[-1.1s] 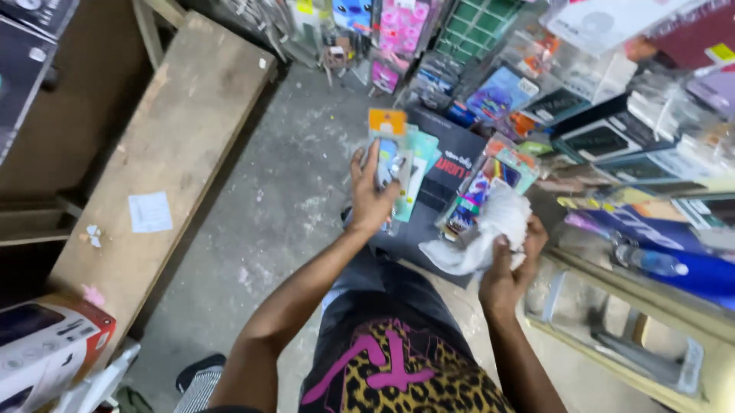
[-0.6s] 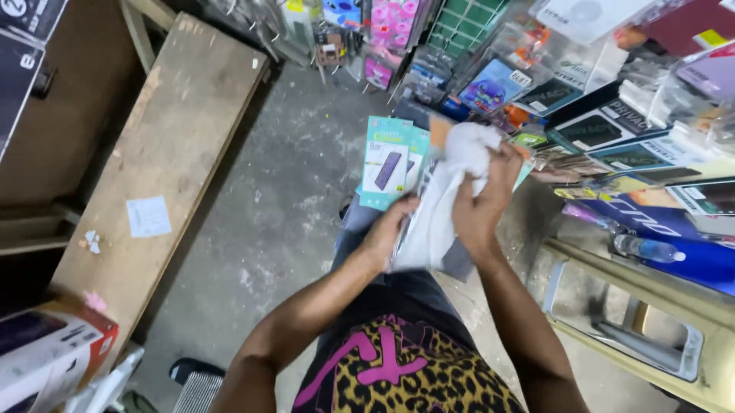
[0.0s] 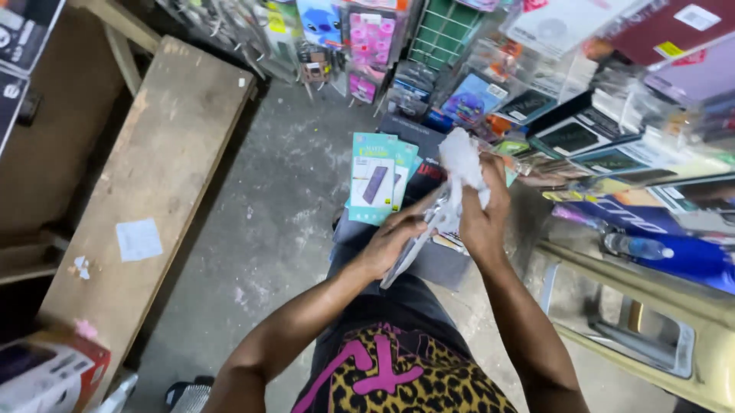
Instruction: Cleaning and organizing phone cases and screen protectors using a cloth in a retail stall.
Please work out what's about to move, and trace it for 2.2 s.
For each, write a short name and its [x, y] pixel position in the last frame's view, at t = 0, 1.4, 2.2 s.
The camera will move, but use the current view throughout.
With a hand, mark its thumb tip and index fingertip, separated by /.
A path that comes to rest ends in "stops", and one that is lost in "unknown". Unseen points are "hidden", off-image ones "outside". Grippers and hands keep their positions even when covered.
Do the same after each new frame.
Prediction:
white cleaning cloth: [461, 172] [467, 198] [489, 282]
panda phone case in orange-topped package: [423, 229] [451, 165] [483, 197]
left hand: [425, 225]/[435, 193] [432, 185]/[426, 177] [414, 181]/[390, 137]
right hand: [459, 183]/[455, 162] [441, 228]/[449, 204] [492, 297]/[502, 285]

